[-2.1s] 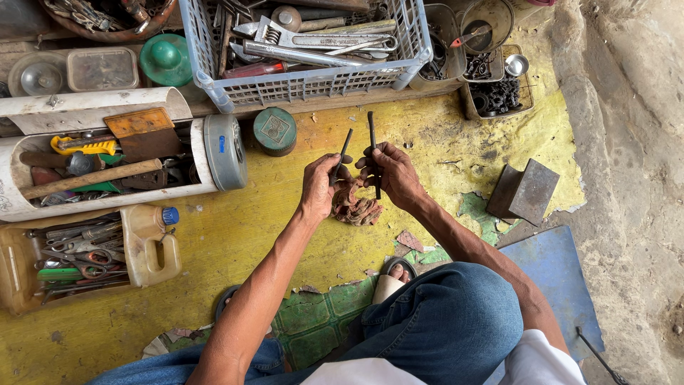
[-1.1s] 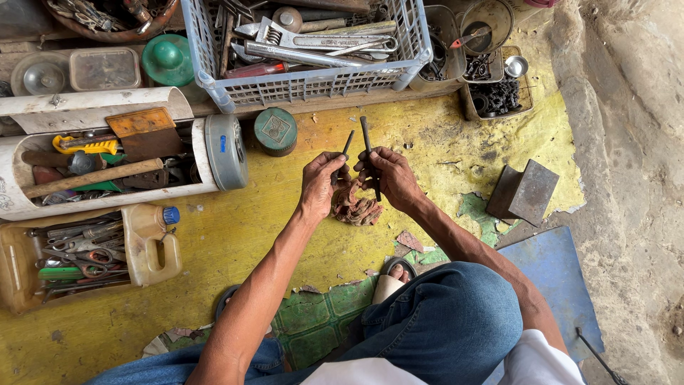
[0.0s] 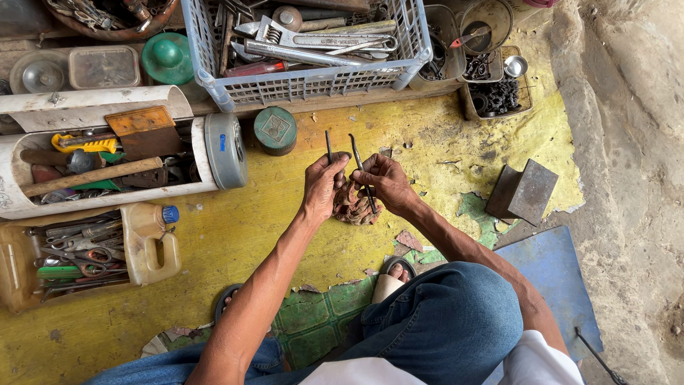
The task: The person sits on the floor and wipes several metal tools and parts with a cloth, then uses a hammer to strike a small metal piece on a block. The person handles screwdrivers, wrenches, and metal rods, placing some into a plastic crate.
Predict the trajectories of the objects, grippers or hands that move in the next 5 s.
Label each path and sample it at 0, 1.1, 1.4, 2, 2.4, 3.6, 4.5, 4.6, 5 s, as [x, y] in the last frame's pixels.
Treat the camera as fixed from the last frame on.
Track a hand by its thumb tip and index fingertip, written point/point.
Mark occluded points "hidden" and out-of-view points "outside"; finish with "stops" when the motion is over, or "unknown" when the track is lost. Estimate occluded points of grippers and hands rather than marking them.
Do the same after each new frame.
short thin metal rod: [329, 153] [292, 175] [296, 177] [283, 178] hidden [320, 194] [359, 172] stops
long dark flat-tipped metal rod: [361, 171] [298, 198] [300, 202] [292, 185] [288, 180] [293, 190] stops
reddish-brown rag: [355, 204] [348, 214] [350, 204] [322, 214] stops
claw hammer with yellow and black handle: hidden hidden outside outside outside outside [519, 168] [553, 185] [576, 220]
left hand: [347, 161]/[348, 161] [303, 178]/[300, 187] [305, 180]/[299, 188] [291, 179]/[287, 187] [307, 187]/[284, 175] [323, 212]/[312, 179] [358, 176]/[351, 182] stops
right hand: [358, 175]/[362, 172] [343, 219]/[343, 202] [343, 215]/[347, 201] [320, 213]/[318, 199] [298, 22]/outside outside [496, 196]/[495, 205] [521, 212]/[520, 226] [561, 220]/[575, 240]

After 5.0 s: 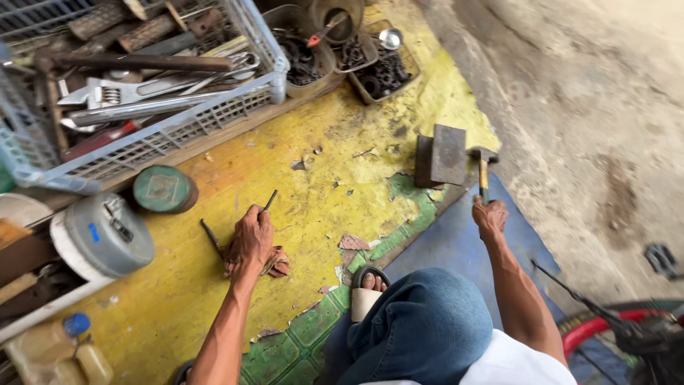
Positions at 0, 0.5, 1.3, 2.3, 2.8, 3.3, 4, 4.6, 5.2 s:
short thin metal rod: [267, 205] [275, 208] [284, 189] [284, 183] stops
claw hammer with yellow and black handle: [483, 176] [474, 176] [474, 176] [467, 172] [350, 154] [335, 159] [318, 177] [344, 167] [359, 161]
steel anvil block: [444, 156] [442, 155] [300, 160] [304, 165] stops
left hand: [264, 211]/[265, 216] [273, 210]/[271, 215] [283, 197]/[288, 199] [282, 188]/[292, 199] [284, 188]/[289, 201] stops
right hand: [471, 180]/[490, 194] [423, 165]/[462, 143] [317, 191]/[291, 126] [457, 178]/[461, 184] [362, 176]/[360, 179] [350, 181]/[354, 188] [338, 188]/[347, 193] [352, 191]/[364, 192] [370, 185]/[376, 178]

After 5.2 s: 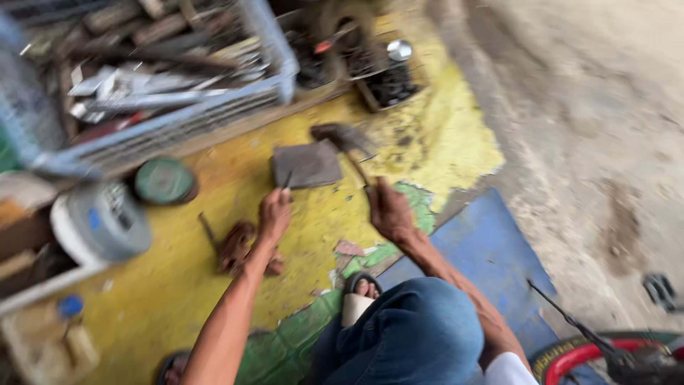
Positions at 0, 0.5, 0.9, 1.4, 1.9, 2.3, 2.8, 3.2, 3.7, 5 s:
claw hammer with yellow and black handle: [356, 167] [317, 170] [314, 176] [314, 181] [327, 194] [334, 182] [333, 185] [330, 183] [325, 185] [331, 194]
left hand: [286, 188]/[289, 199] [284, 191]/[286, 201] [283, 192]/[285, 203] [283, 194]/[284, 203] [286, 199]/[285, 200] stops
right hand: [367, 191]/[373, 186] [341, 189]/[351, 197] [340, 194]/[350, 201] [336, 199]/[345, 207] [349, 212]/[357, 212] [353, 199]/[354, 197] [355, 205]/[356, 202] [355, 199]/[362, 207] [349, 200]/[357, 209] [349, 209]/[354, 212]

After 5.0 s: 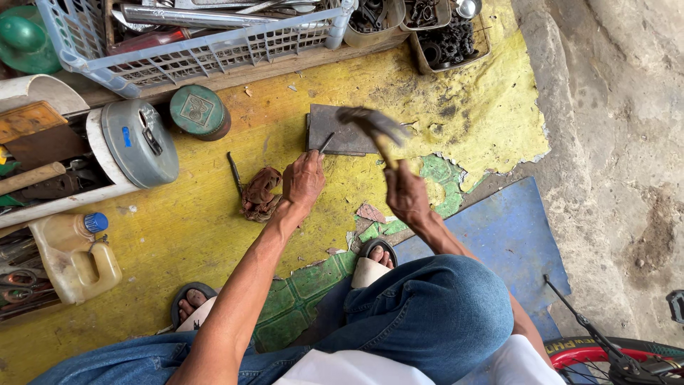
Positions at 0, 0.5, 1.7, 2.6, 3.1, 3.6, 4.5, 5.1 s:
short thin metal rod: [325, 144] [325, 145] [327, 149] [325, 152] [324, 152] [303, 128] [302, 138] [298, 139]
claw hammer with yellow and black handle: [383, 149] [397, 142] [370, 150] [367, 158] [367, 158] [384, 140] [364, 137] [345, 133]
steel anvil block: [343, 130] [343, 130] [343, 130] [343, 130] [343, 130] [342, 138] [310, 119] [310, 119]
left hand: [323, 152]/[321, 144] [321, 154]/[319, 145] [323, 157]/[320, 160] [324, 157]/[324, 164] [323, 157]/[323, 166] [302, 139]/[306, 148] [300, 147]/[304, 160] [294, 144]/[299, 158]
right hand: [387, 170]/[392, 176] [392, 165]/[395, 174] [384, 173]/[392, 182] [379, 177]/[386, 183] [378, 178]/[387, 187] [371, 154]/[381, 168] [362, 156]/[373, 161] [358, 152]/[359, 154]

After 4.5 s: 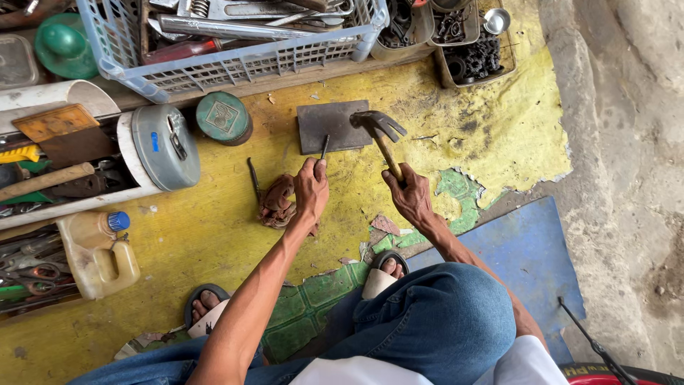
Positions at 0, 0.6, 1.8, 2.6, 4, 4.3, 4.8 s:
claw hammer with yellow and black handle: [386, 153] [368, 148] [359, 149] [374, 133] [354, 148] [387, 139] [357, 148]
right hand: [384, 171]/[394, 177] [379, 167]/[380, 169] [370, 168]/[378, 172] [381, 156]/[383, 160] [363, 161]/[371, 169] [386, 159]/[385, 165] [365, 164]/[373, 171]

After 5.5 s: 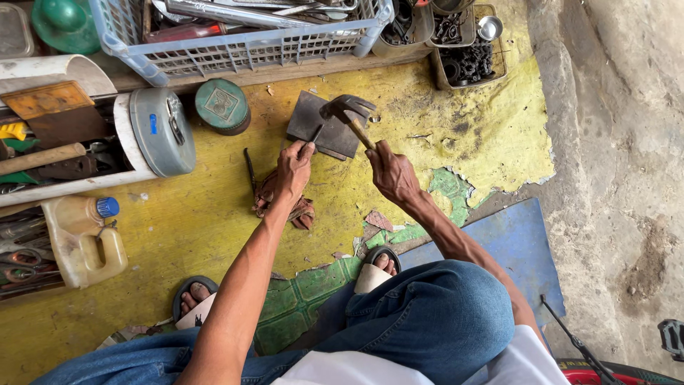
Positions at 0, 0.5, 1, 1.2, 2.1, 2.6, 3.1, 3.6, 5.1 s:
claw hammer with yellow and black handle: [361, 134] [359, 132] [357, 138] [357, 139] [376, 121] [378, 120] [373, 116] [355, 137] [376, 120]
right hand: [370, 148]/[375, 156] [370, 153]/[375, 164] [363, 155]/[370, 164] [364, 157]/[371, 164] [382, 143]/[384, 151] [386, 141]/[387, 149] [384, 141]/[384, 152] [364, 155]/[371, 164] [379, 138]/[382, 147]

